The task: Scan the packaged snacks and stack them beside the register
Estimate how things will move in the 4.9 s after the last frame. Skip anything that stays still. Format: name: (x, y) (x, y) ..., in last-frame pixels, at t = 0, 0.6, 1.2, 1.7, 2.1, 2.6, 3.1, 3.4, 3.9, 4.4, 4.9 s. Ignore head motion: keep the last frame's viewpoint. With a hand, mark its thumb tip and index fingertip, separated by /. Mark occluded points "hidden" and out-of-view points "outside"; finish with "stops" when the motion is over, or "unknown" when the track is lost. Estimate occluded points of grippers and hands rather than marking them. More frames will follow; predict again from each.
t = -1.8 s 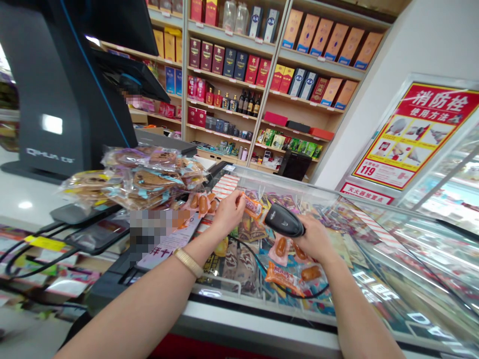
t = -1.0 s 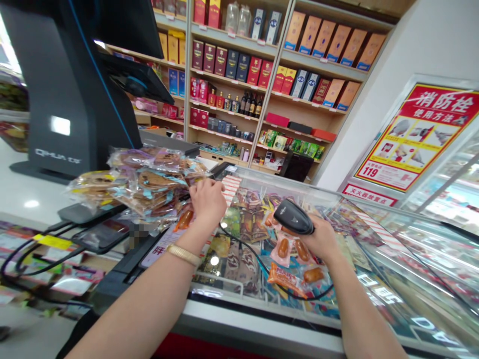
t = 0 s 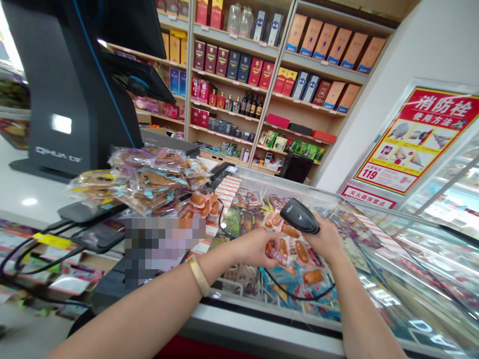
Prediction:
black handheld barcode scanner: (299, 216) (292, 223) (293, 221) (296, 217) (301, 215) (300, 216) (290, 223) (291, 221) (306, 217) (315, 216) (310, 216)
long orange sausage snack packet: (270, 248) (257, 208) hidden hidden hidden hidden hidden hidden hidden hidden hidden
pink sausage snack packet: (283, 248) (283, 248) (283, 248) (283, 248) (283, 247) (271, 221) (258, 208) (259, 207) (233, 200) (207, 194) (207, 194)
left hand: (275, 264)/(279, 255) (253, 213)/(256, 204) (238, 200)/(246, 197) (239, 202)/(246, 197) (286, 270)/(295, 259) (263, 230)/(270, 226) (253, 210)/(258, 201) (252, 209)/(258, 200) (217, 191)/(221, 183) (262, 228)/(271, 217) (275, 233)/(280, 226)
right hand: (302, 227)/(300, 223) (298, 234)/(293, 231) (299, 232)/(293, 228) (298, 228)/(296, 225) (304, 227)/(300, 220) (303, 227)/(300, 219) (297, 233)/(291, 229) (296, 231)/(292, 227) (309, 227)/(306, 224) (316, 226)/(315, 221) (312, 227)/(311, 222)

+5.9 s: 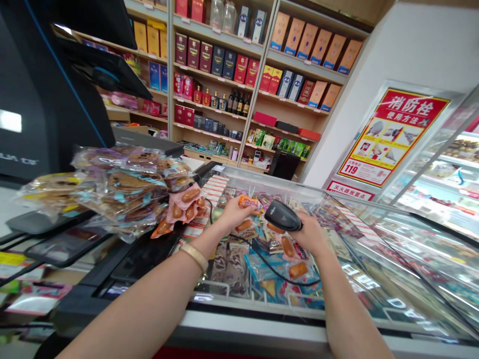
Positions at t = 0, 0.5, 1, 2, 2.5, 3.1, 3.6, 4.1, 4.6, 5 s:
black handheld barcode scanner: (284, 216) (282, 217) (284, 216) (282, 216) (279, 219) (288, 212) (298, 209) (298, 207) (293, 208) (289, 211)
pink sausage snack packet: (244, 225) (244, 225) (244, 225) (243, 207) (247, 205) hidden hidden hidden hidden hidden
pink sausage snack packet: (275, 228) (275, 228) (275, 228) (275, 228) (275, 228) (275, 228) (275, 228) (272, 226) (269, 223) (262, 215)
pink sausage snack packet: (298, 269) (298, 269) (298, 269) (298, 269) (298, 269) (298, 269) (298, 269) (292, 264) (279, 266) (279, 266)
left hand: (256, 208)/(254, 206) (248, 201)/(252, 197) (202, 187)/(203, 175) (246, 210)/(249, 207) (246, 205)/(247, 201) (206, 194)/(210, 192) (280, 239)/(282, 226) (305, 265)/(302, 242) (276, 228)/(279, 223) (254, 226)/(266, 219)
right hand: (287, 226)/(284, 223) (286, 227)/(284, 225) (286, 226)/(284, 225) (286, 227)/(283, 224) (286, 229)/(280, 225) (291, 223)/(288, 218) (300, 220)/(298, 216) (301, 220)/(299, 215) (297, 221)/(295, 215) (293, 222)/(291, 217)

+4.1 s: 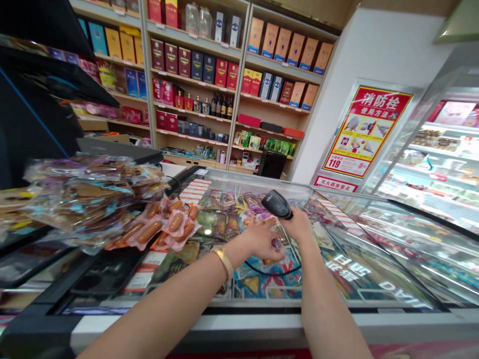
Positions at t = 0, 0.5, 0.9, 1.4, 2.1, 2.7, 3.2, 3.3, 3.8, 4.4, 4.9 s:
black handheld barcode scanner: (277, 204) (272, 206) (269, 209) (258, 214) (256, 216) (260, 214) stops
pink sausage snack packet: (252, 225) (248, 223) (241, 215) (233, 206) (221, 203) hidden hidden hidden hidden hidden hidden
pink sausage snack packet: hidden hidden hidden (229, 226) (229, 226) (229, 226) (229, 226) (229, 222) (223, 206) (221, 206) hidden
pink sausage snack packet: (269, 260) (255, 264) stops
left hand: (283, 259)/(282, 238) (254, 226)/(258, 222) (235, 227)/(248, 219) (230, 214)/(232, 207) (216, 208)/(220, 199) (201, 199)/(206, 182) (223, 231)/(231, 226) (224, 227)/(231, 222) (218, 211)/(222, 204) (219, 210)/(224, 203) (173, 194)/(175, 178)
right hand: (279, 216)/(278, 212) (276, 218)/(274, 212) (272, 219)/(271, 215) (261, 225)/(258, 220) (259, 226)/(256, 220) (262, 226)/(261, 222) stops

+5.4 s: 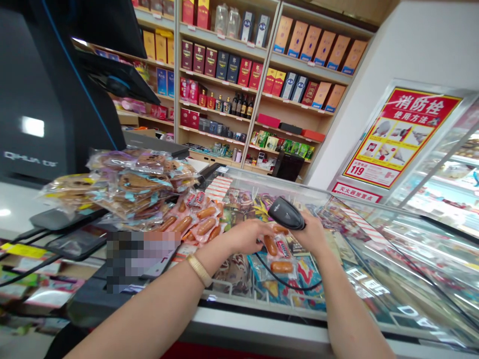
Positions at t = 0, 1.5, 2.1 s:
pink sausage snack packet: (270, 244) (238, 192) hidden
left hand: (261, 245)/(276, 243) (248, 196)/(246, 194) (218, 195)/(210, 177)
right hand: (287, 224)/(287, 219) (280, 228)/(277, 221) (287, 224)/(284, 219)

